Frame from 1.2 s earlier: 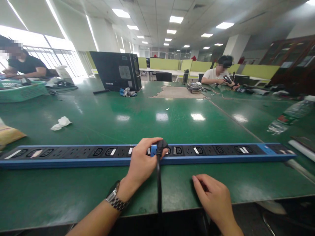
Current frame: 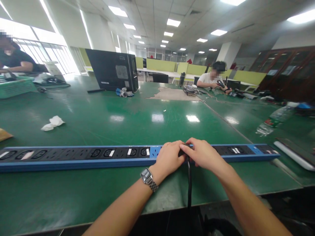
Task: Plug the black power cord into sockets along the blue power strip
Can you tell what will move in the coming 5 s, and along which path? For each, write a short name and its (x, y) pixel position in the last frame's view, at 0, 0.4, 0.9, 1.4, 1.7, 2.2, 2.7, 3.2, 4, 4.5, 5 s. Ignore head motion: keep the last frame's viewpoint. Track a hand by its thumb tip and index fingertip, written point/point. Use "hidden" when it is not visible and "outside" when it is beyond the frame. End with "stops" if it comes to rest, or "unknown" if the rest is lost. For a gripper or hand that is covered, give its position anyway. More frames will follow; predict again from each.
black power cord with plug: (190, 174) (201, 176) (201, 178) (200, 177) (251, 175) (253, 176) (222, 173) (99, 189) (155, 180) (192, 175) (200, 176)
left hand: (186, 155)/(187, 149) (186, 162)/(183, 147) (186, 161)/(183, 148) (186, 162)/(183, 147) (187, 162)/(183, 147) (187, 162)/(183, 147) (195, 161)/(190, 140) (121, 153)/(119, 146) (159, 153)/(159, 145) (186, 155)/(189, 137) (181, 162)/(179, 147)
right hand: (184, 146)/(186, 149) (187, 147)/(187, 152) (188, 145)/(189, 146) (188, 144)/(190, 146) (222, 141)/(222, 141) (225, 146)/(225, 145) (199, 144)/(200, 138) (196, 151)/(195, 146) (196, 150)/(194, 146) (184, 150)/(181, 145) (186, 149)/(184, 152)

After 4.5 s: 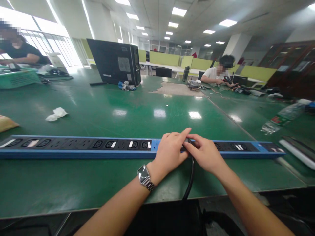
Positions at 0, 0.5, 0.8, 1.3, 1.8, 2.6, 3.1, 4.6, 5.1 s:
black power cord with plug: (192, 169) (199, 171) (200, 170) (237, 156) (249, 170) (246, 174) (199, 173) (122, 167) (156, 172)
left hand: (187, 150)/(191, 131) (182, 156)/(180, 141) (182, 157)/(181, 140) (182, 156)/(181, 139) (182, 156)/(181, 140) (182, 156)/(181, 139) (187, 154)/(184, 131) (139, 143)/(139, 130) (161, 149)/(161, 139)
right hand: (185, 144)/(182, 139) (186, 144)/(185, 146) (188, 143)/(186, 143) (209, 117)/(214, 116) (227, 142)/(229, 143) (225, 145)/(226, 145) (188, 145)/(183, 139) (206, 143)/(203, 140) (205, 143)/(203, 141)

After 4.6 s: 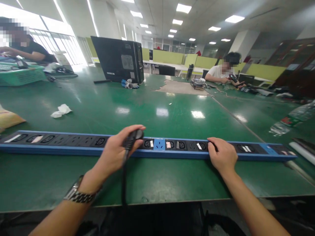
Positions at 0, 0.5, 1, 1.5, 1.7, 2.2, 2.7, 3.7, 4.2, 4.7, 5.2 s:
black power cord with plug: (125, 167) (159, 173) (193, 170) (205, 172) (204, 172) (204, 174) (260, 169) (191, 181) (116, 174) (112, 173) (120, 173)
left hand: (142, 143)/(142, 130) (164, 149)/(164, 139) (187, 145)/(193, 123) (185, 158)/(183, 141) (184, 158)/(183, 141) (184, 158)/(183, 141) (184, 158)/(183, 140) (188, 151)/(196, 133) (133, 144)/(130, 138) (125, 150)/(128, 137) (135, 146)/(136, 139)
right hand: (211, 144)/(208, 141) (210, 145)/(207, 142) (189, 140)/(186, 133) (195, 142)/(194, 143) (196, 141)/(197, 146) (193, 145)/(194, 148) (231, 126)/(231, 122) (209, 132)/(201, 127) (211, 144)/(209, 142) stops

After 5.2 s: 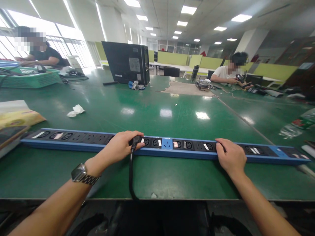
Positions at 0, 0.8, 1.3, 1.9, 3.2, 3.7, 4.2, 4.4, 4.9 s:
black power cord with plug: (131, 168) (126, 168) (158, 167) (154, 168) (221, 172) (213, 172) (219, 171) (282, 172) (271, 177)
left hand: (144, 143)/(144, 137) (142, 143)/(140, 135) (172, 142)/(169, 135) (171, 140)/(168, 135) (186, 146)/(181, 136) (188, 154)/(181, 137) (187, 155)/(187, 139) stops
right hand: (219, 144)/(216, 141) (219, 144)/(215, 141) (219, 144)/(216, 141) (219, 144)/(215, 141) (201, 143)/(198, 147) (199, 143)/(203, 146) (204, 135)/(203, 136) (235, 122)/(232, 126) (241, 145)/(245, 149)

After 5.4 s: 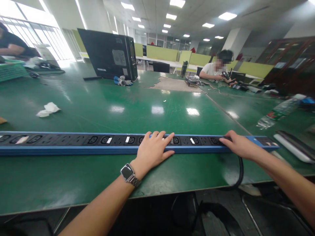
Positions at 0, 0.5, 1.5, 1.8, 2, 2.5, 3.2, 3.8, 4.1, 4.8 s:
black power cord with plug: (241, 168) (162, 170) (88, 175) (91, 172) (96, 171) (95, 166) (152, 167) (190, 162) (197, 163) (240, 152)
left hand: (173, 151)/(174, 134) (165, 139)/(165, 126) (118, 141)/(124, 132) (119, 140)/(123, 130) (123, 142)/(126, 131) (116, 133)/(115, 123) (157, 144)/(160, 133) (182, 143)/(186, 120) (172, 144)/(170, 132) (173, 144)/(170, 136)
right hand: (221, 138)/(224, 138) (186, 129)/(183, 122) (197, 141)/(196, 137) (197, 141)/(195, 136) (196, 141)/(195, 136) (197, 141)/(195, 136) (197, 141)/(195, 136) (183, 136)/(181, 133) (189, 135)/(187, 140) (210, 108)/(212, 109)

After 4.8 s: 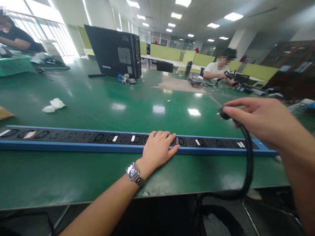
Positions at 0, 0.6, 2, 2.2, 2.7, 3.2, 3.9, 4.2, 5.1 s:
black power cord with plug: (250, 157) (255, 171) (106, 168) (102, 168) (110, 168) (157, 166) (199, 164) (205, 167) (247, 169)
left hand: (179, 146)/(176, 137) (178, 146)/(176, 137) (126, 141)/(124, 132) (125, 142)/(125, 134) (124, 138)/(124, 127) (160, 143)/(161, 135) (188, 145)/(190, 124) (176, 147)/(174, 138) (177, 147)/(173, 136)
right hand: (219, 111)/(220, 112) (228, 141)/(230, 143) (205, 141)/(203, 138) (204, 142)/(203, 138) (204, 142)/(202, 139) (205, 142)/(202, 138) (193, 138)/(191, 136) (195, 137)/(193, 138) (232, 136)/(231, 138)

